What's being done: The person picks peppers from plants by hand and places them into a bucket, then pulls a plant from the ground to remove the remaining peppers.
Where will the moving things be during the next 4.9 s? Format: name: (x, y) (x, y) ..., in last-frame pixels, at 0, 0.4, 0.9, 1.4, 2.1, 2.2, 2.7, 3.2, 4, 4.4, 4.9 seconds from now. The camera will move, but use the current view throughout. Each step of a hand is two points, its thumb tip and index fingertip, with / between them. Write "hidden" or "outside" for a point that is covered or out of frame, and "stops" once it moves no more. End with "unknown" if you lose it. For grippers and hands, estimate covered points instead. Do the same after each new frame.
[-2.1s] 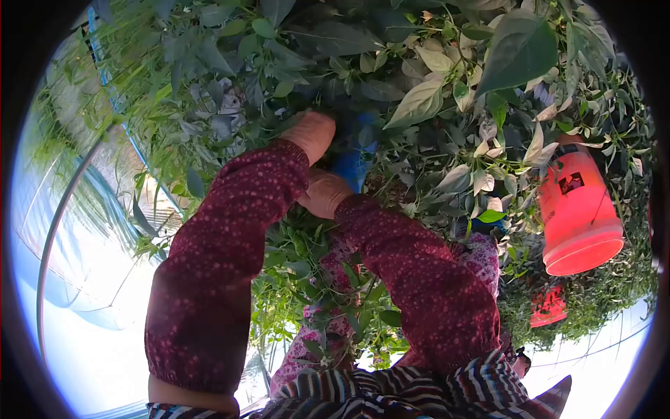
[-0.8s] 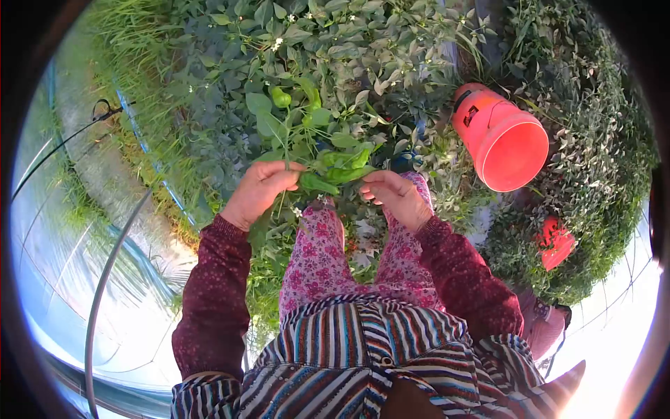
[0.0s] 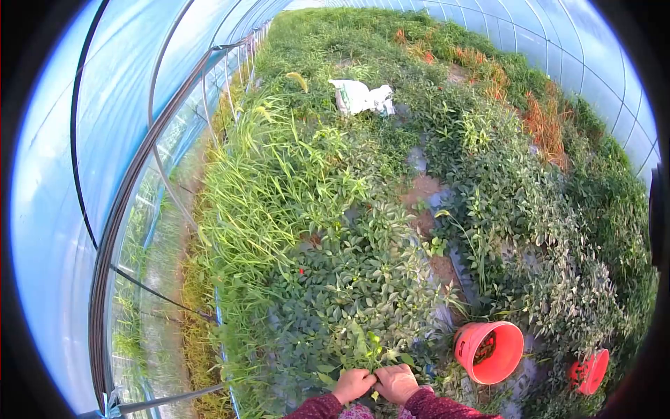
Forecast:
leafy pepper branch: (361, 351) (364, 352) (395, 354) (404, 358) (402, 369) (396, 372) (397, 365) (407, 380) (408, 385) (412, 395) (412, 394)
handful of green peppers: hidden hidden hidden (429, 386) (411, 407) (410, 409) (415, 417) (438, 411) (434, 396) (448, 384) (464, 386)
left hand: (375, 376)/(367, 381) (381, 369)/(377, 378) (391, 368)/(389, 376) (400, 373)/(402, 377) (401, 387)/(399, 386) (402, 390)/(401, 386) (394, 376)/(393, 372) (390, 370)/(388, 385) (405, 398)/(398, 404) (401, 417)/(391, 418) outside
right hand: (375, 385)/(380, 377) (384, 376)/(381, 374) (439, 352)/(433, 351) (420, 390)/(420, 370) (402, 413)/(419, 389) (401, 417)/(416, 391) outside/(409, 402) (439, 402)/(439, 395) (428, 401)/(432, 398) (440, 391)/(443, 377) (439, 387)/(444, 382)

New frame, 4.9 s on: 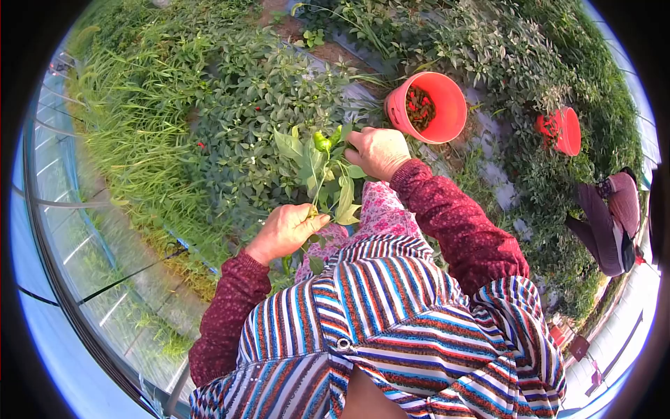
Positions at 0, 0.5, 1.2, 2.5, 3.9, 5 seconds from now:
leafy pepper branch: (319, 176) (316, 163) (329, 162) (239, 213) hidden hidden
handful of green peppers: (378, 137) (403, 133) hidden hidden hidden hidden
left hand: (324, 221)/(309, 227) (321, 207)/(306, 209) (332, 205)/(313, 209) (252, 239)/(243, 249) (298, 207)/(282, 212) (326, 235)/(318, 230)
right hand: (351, 153)/(357, 145) (413, 116)/(402, 115) (364, 143)/(350, 127) (423, 128)/(422, 125) (261, 200)/(258, 200) (298, 223)/(297, 223)

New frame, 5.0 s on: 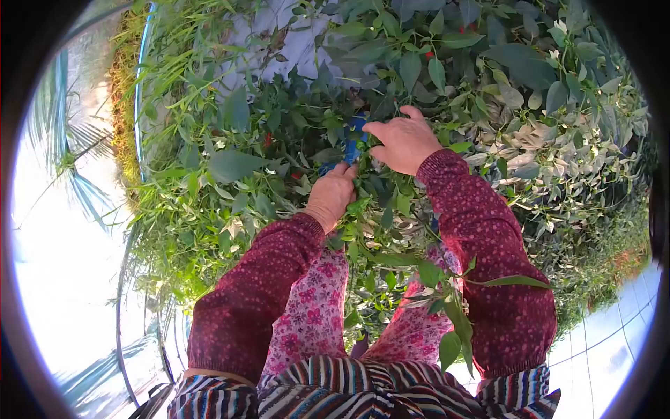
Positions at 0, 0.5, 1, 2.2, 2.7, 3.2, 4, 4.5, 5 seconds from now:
handful of green peppers: hidden hidden hidden hidden hidden (300, 163) (314, 171) (321, 175) (315, 160)
left hand: (349, 194)/(353, 168) (356, 196)/(359, 178) (367, 212)/(366, 194) (337, 168)/(353, 150) (337, 190)/(337, 180) (306, 182)/(315, 170) (350, 153)/(333, 143) (332, 182)/(332, 163) (330, 175)/(331, 160)
right hand: (379, 150)/(372, 135) (363, 129)/(361, 129) (345, 144)/(354, 127) (382, 181)/(372, 162) (374, 178)/(366, 173) (393, 182)/(379, 177) (391, 185)/(378, 179) (340, 188)/(328, 161) (335, 174)/(334, 162)

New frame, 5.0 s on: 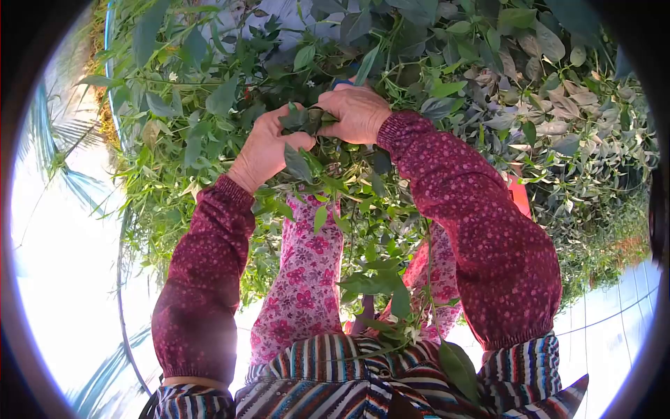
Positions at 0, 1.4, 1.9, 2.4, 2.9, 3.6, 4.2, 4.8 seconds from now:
handful of green peppers: (292, 123) (355, 174) (367, 160) hidden hidden (282, 92) (513, 140) (554, 282)
left hand: (312, 139)/(313, 121) (367, 195)/(363, 167) (375, 167)/(357, 138) (307, 106)/(290, 97) (305, 123)/(300, 121) (300, 94)/(297, 78) (520, 157)/(513, 141) (548, 295)/(548, 289)
right hand: (321, 136)/(321, 122) (358, 137)/(352, 123) (361, 173)/(347, 141) (355, 175)/(357, 159) (353, 173)/(356, 158) (335, 147)/(312, 96) (495, 202)/(474, 196) (441, 224)/(452, 207)

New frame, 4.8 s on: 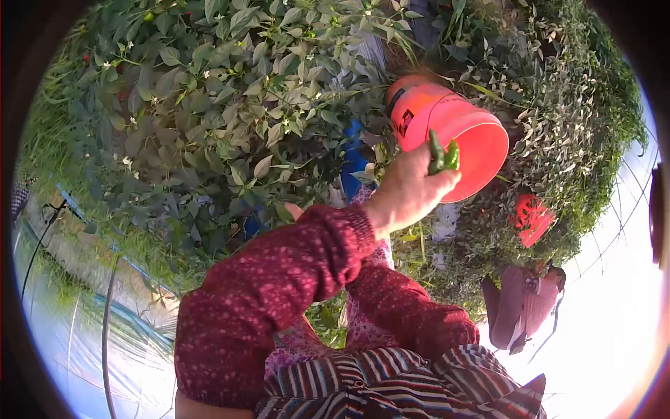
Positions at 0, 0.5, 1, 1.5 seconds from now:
left hand: (454, 179)/(449, 171) (395, 113)/(390, 105) (202, 109)/(222, 88) (190, 109)/(212, 91)
right hand: (289, 242)/(286, 226) (297, 234)/(287, 208) (290, 239)/(283, 219) (271, 211)/(268, 197)

